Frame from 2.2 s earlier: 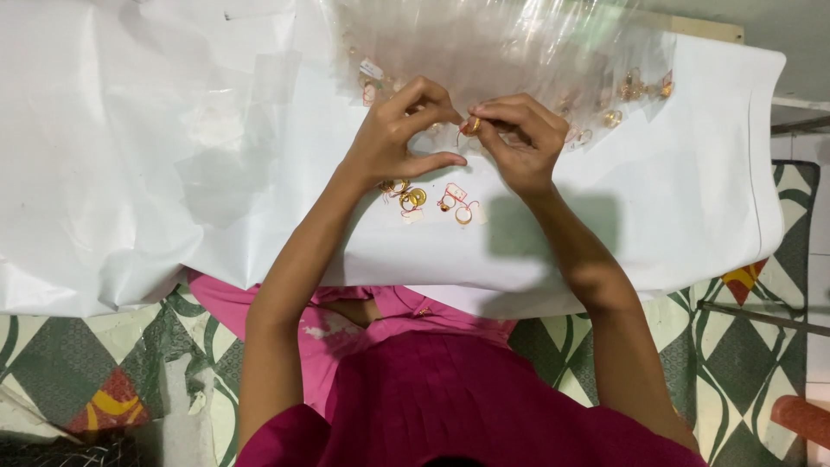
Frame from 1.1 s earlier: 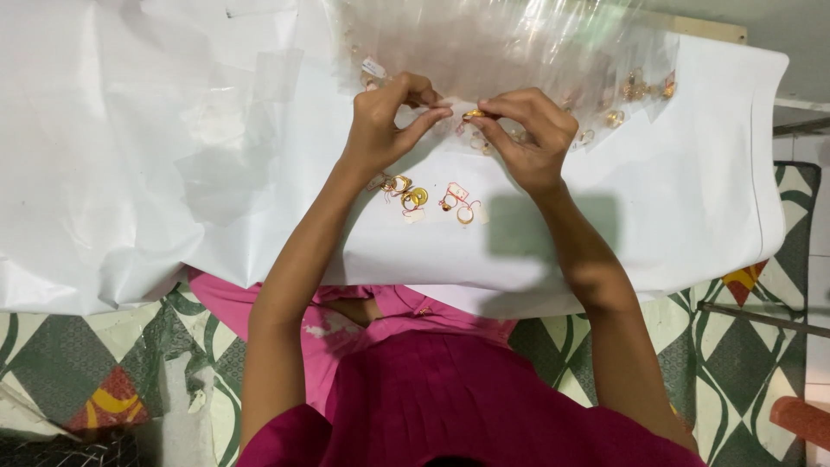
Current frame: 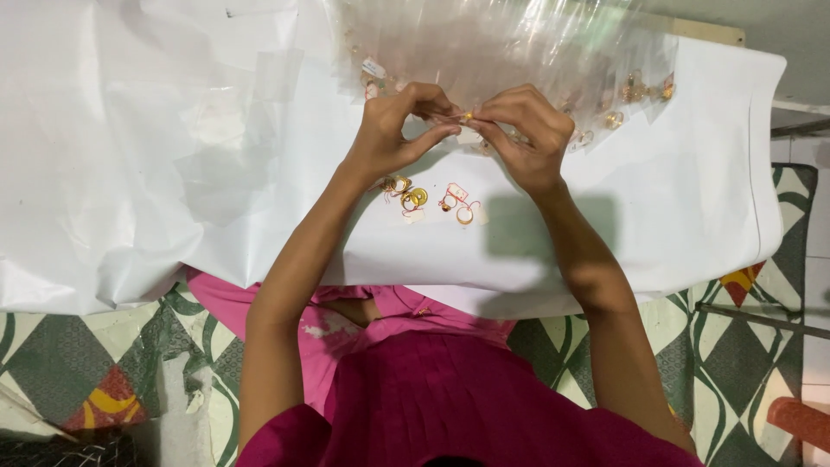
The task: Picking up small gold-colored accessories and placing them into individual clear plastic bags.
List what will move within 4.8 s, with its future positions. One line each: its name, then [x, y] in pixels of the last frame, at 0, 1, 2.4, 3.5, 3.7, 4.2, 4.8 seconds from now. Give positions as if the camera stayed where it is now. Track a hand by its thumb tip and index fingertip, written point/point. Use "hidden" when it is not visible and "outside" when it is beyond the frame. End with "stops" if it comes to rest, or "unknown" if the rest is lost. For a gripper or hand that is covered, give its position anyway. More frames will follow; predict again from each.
gold ring with tag: [467, 117] [456, 106] [457, 125] [441, 129] stops
small clear plastic bag: [445, 131] [455, 128] [453, 119] [417, 94] [417, 94] hidden hidden
chunky gold ring with tag: [401, 183] [401, 183] [401, 183] [401, 183] [401, 183] [421, 179] [457, 129]
small clear plastic bag: hidden hidden hidden hidden hidden [274, 70] [310, 50]
left hand: [458, 131]/[444, 101] [443, 116]/[452, 105] [445, 118]/[435, 94] [350, 41]/[347, 15] [308, 78]/[269, 38] [289, 79]/[278, 55] [300, 48]/[288, 51]
right hand: [468, 122]/[478, 115] [482, 109]/[489, 93] [473, 123]/[474, 113] [423, 185]/[408, 172] [422, 191]/[409, 187] [423, 198]/[433, 185] [460, 140]/[456, 116]

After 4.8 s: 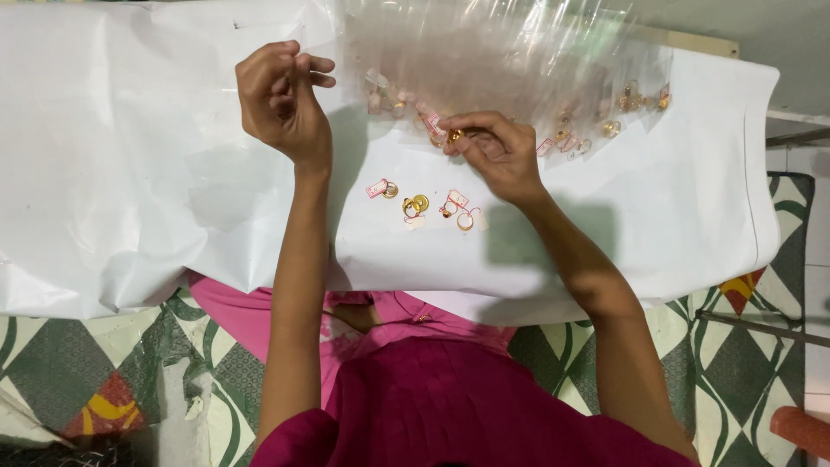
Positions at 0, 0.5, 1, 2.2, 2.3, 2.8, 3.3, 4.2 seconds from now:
chunky gold ring with tag: [455, 135] [480, 119] [489, 121] [467, 118] [465, 119] [464, 123] [478, 110] [436, 164]
small clear plastic bag: [311, 58] [358, 73] [423, 114] [427, 132] [430, 116] [428, 122] [435, 127] [412, 110]
left hand: [301, 56]/[289, 59] [340, 58]/[325, 57] [420, 119]/[415, 100] [440, 132]/[437, 128] [438, 125]/[437, 108] [428, 110]/[425, 93] [433, 112]/[415, 75] [400, 84]/[399, 93]
right hand: [458, 146]/[454, 122] [485, 121]/[489, 104] [486, 122]/[487, 106] [466, 130]/[476, 113] [463, 131]/[475, 114] [458, 135]/[471, 108] [475, 119]/[488, 104] [442, 173]/[439, 158]

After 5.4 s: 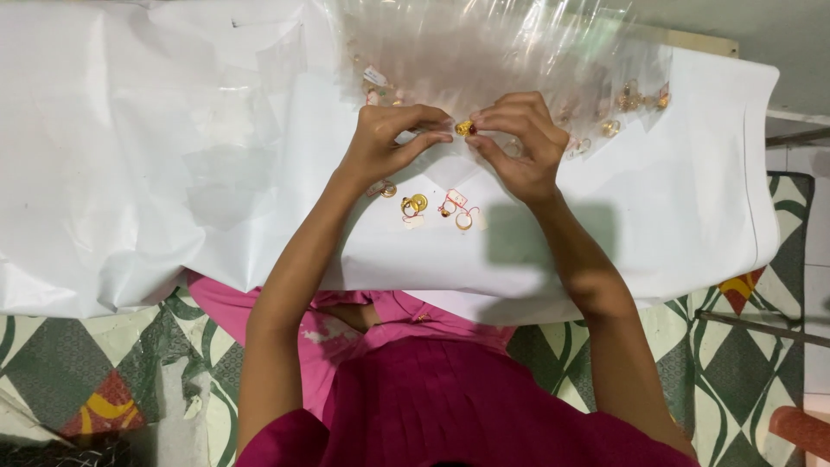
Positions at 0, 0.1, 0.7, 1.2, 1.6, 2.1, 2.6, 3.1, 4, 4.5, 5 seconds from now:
chunky gold ring with tag: [464, 128] [462, 127] [459, 123] [452, 115] [449, 115] [444, 119] [424, 131] stops
small clear plastic bag: [444, 145] [444, 145] [444, 141] [449, 141] [451, 141] [453, 132] [406, 106] [415, 114] hidden hidden hidden
thin gold ring with tag: [419, 202] [419, 202] [419, 202] [419, 202] [419, 202] [419, 202] [419, 202] [419, 202] [435, 162] [441, 163] [463, 133]
gold ring with white tag: [409, 208] [409, 208] [409, 208] [409, 208] [409, 208] [409, 208] [409, 208] [409, 208] [428, 164] [419, 181] [419, 181]
small clear plastic bag: hidden hidden hidden hidden hidden hidden hidden [310, 43] [378, 79] [402, 89] [397, 84]
left hand: [445, 132]/[444, 120] [446, 133]/[446, 122] [445, 126]/[450, 122] [441, 124]/[446, 115] [439, 124]/[443, 113] [446, 132]/[447, 107] [367, 56]/[350, 36] [300, 51]/[302, 34] [370, 77]/[360, 59] [388, 81]/[382, 64] [405, 107]/[395, 74]
right hand: [466, 136]/[474, 124] [464, 135]/[471, 123] [457, 133]/[463, 112] [481, 117]/[481, 111] [467, 130]/[472, 115] [474, 126]/[477, 118] [435, 161]/[424, 148] [437, 166]/[429, 160] [443, 160]/[439, 156] [445, 170]/[434, 162] [469, 137]/[474, 128]

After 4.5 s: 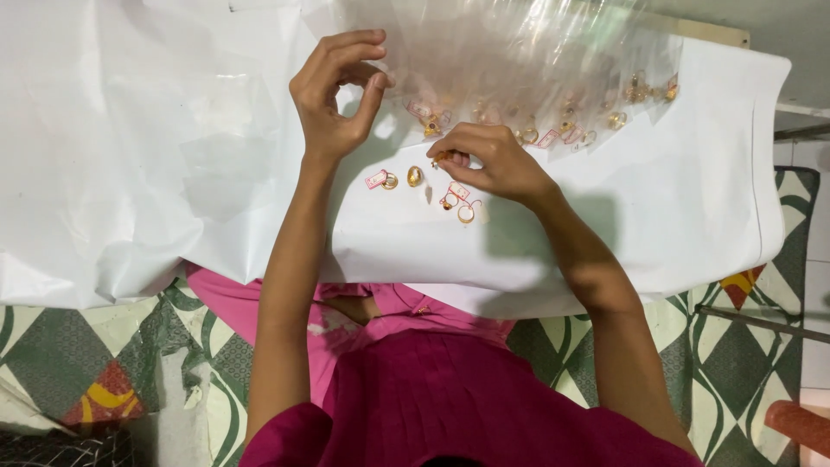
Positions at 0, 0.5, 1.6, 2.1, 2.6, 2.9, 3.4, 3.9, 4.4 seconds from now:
thin gold ring with tag: [441, 157] [465, 127] [460, 122] [451, 128] [443, 127] [445, 126] [465, 146] [513, 141] [530, 154]
small clear plastic bag: [402, 80] [397, 75] [424, 137] [424, 141] [429, 136] [438, 124] [470, 119] [521, 115] [539, 121]
left hand: [388, 73]/[382, 54] [405, 99]/[395, 65] [436, 135]/[433, 100] [434, 134]/[433, 98] [439, 132]/[439, 116] [442, 134]/[436, 107] [319, 36]/[312, 20] [321, 82]/[289, 56] [324, 82]/[279, 64]
right hand: [445, 164]/[434, 156] [470, 131]/[475, 121] [471, 124]/[474, 115] [464, 130]/[463, 122] [451, 134]/[451, 123] [459, 128]/[462, 121] [491, 112]/[489, 101] [544, 126]/[534, 120] [545, 112]/[535, 100]

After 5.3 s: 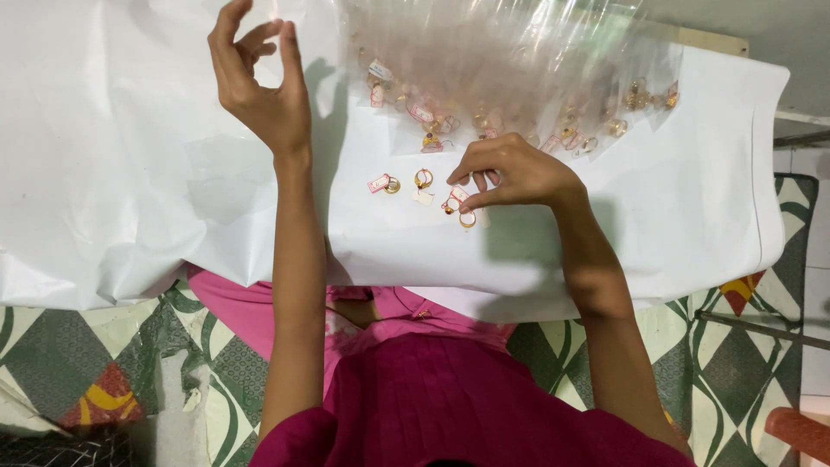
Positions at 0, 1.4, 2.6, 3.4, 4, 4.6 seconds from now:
gold ring with red stone: [450, 205] [455, 158] [467, 121] [484, 111] [457, 136] [441, 114]
small clear plastic bag: [275, 39] [327, 53] [423, 114] [435, 141] [429, 137] [427, 134]
left hand: [290, 20]/outside [317, 34]/[207, 11] [419, 107]/[398, 84] [437, 129]/[428, 114] [446, 137]/[447, 115] [439, 129]/[433, 116]
right hand: [465, 213]/[457, 185] [458, 159]/[447, 147] [466, 133]/[472, 113] [481, 122]/[497, 103] [462, 140]/[465, 127] [463, 144]/[457, 101]

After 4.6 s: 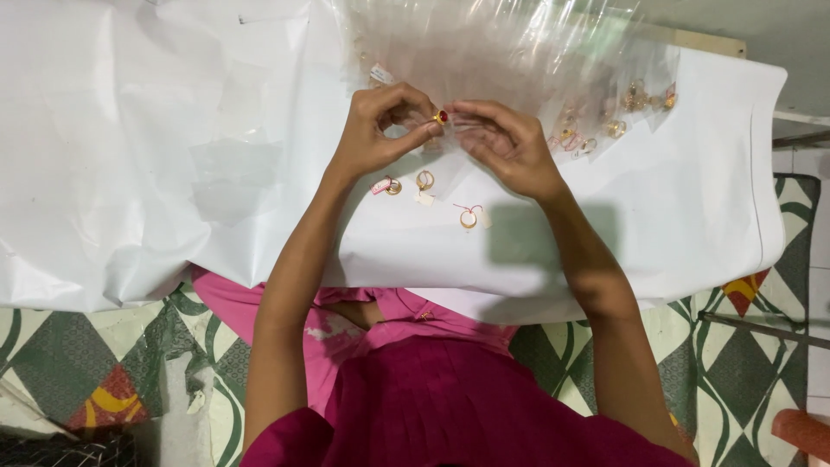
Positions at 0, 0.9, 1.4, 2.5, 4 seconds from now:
small clear plastic bag: [428, 136] [426, 135] [429, 137] [438, 141] [447, 140]
left hand: [440, 132]/[433, 118] [432, 132]/[429, 122] [441, 130]/[444, 117] [443, 135]/[443, 120] [448, 152]/[440, 104]
right hand: [464, 146]/[458, 103] [475, 149]/[468, 117] stops

